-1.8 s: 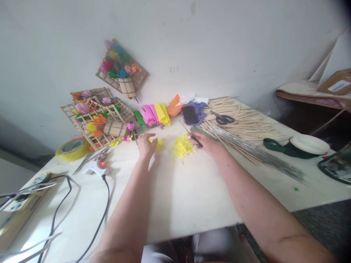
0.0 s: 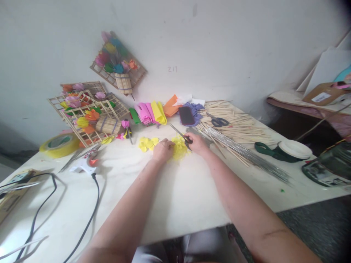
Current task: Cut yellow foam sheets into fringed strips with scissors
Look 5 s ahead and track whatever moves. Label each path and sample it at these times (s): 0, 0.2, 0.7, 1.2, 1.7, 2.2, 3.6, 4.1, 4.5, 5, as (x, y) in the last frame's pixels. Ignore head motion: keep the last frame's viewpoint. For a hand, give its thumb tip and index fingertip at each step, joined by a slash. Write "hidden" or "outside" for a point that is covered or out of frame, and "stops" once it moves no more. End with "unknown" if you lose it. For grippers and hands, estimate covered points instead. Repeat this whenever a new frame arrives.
black-handled scissors: (184, 137) (187, 135) (189, 132) (188, 133) (186, 133) (193, 129) (190, 130) (187, 133) (183, 136) (180, 143)
small yellow foam piece: hidden hidden hidden hidden hidden (180, 138) (178, 142) (177, 142) (171, 136) (166, 134)
left hand: (171, 147)/(175, 145) (171, 148)/(175, 146) (174, 141)/(172, 144) (176, 141)/(174, 146) (177, 143)/(175, 146) (179, 145)/(178, 147) (173, 137)/(174, 139) (177, 144)/(175, 144) (172, 138)/(170, 138) (167, 136)/(166, 137)
right hand: (185, 143)/(183, 137) (188, 140)/(185, 135) (187, 140)/(186, 132) (182, 139)/(184, 132) (180, 139)/(184, 132) (186, 133)/(189, 129) (184, 138)/(186, 130) (181, 140)/(183, 131) (179, 140)/(179, 137) (177, 146)/(178, 148)

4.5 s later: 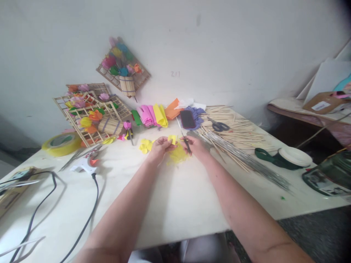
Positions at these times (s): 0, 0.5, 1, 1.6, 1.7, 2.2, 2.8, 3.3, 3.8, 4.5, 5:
black-handled scissors: (184, 140) (181, 146) stops
small yellow foam piece: (172, 139) (167, 137) stops
left hand: (173, 141)/(171, 141) (168, 139)/(167, 140) stops
right hand: (180, 143)/(180, 140) (178, 148)/(179, 151) stops

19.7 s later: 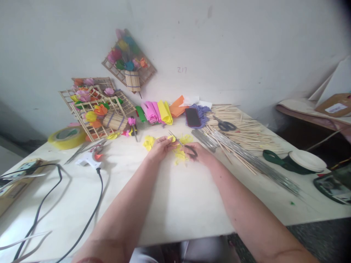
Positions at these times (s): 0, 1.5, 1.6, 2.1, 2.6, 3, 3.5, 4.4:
black-handled scissors: (184, 146) (185, 146) (185, 146) (184, 145) (184, 145) (186, 144) (195, 138) (192, 138)
right hand: (182, 150)/(184, 153) (182, 149)/(184, 153) (182, 149)/(185, 153) (181, 149)/(185, 153) (182, 148)/(186, 153) (184, 146)/(189, 151) (190, 139)/(192, 141) (189, 145)/(188, 138)

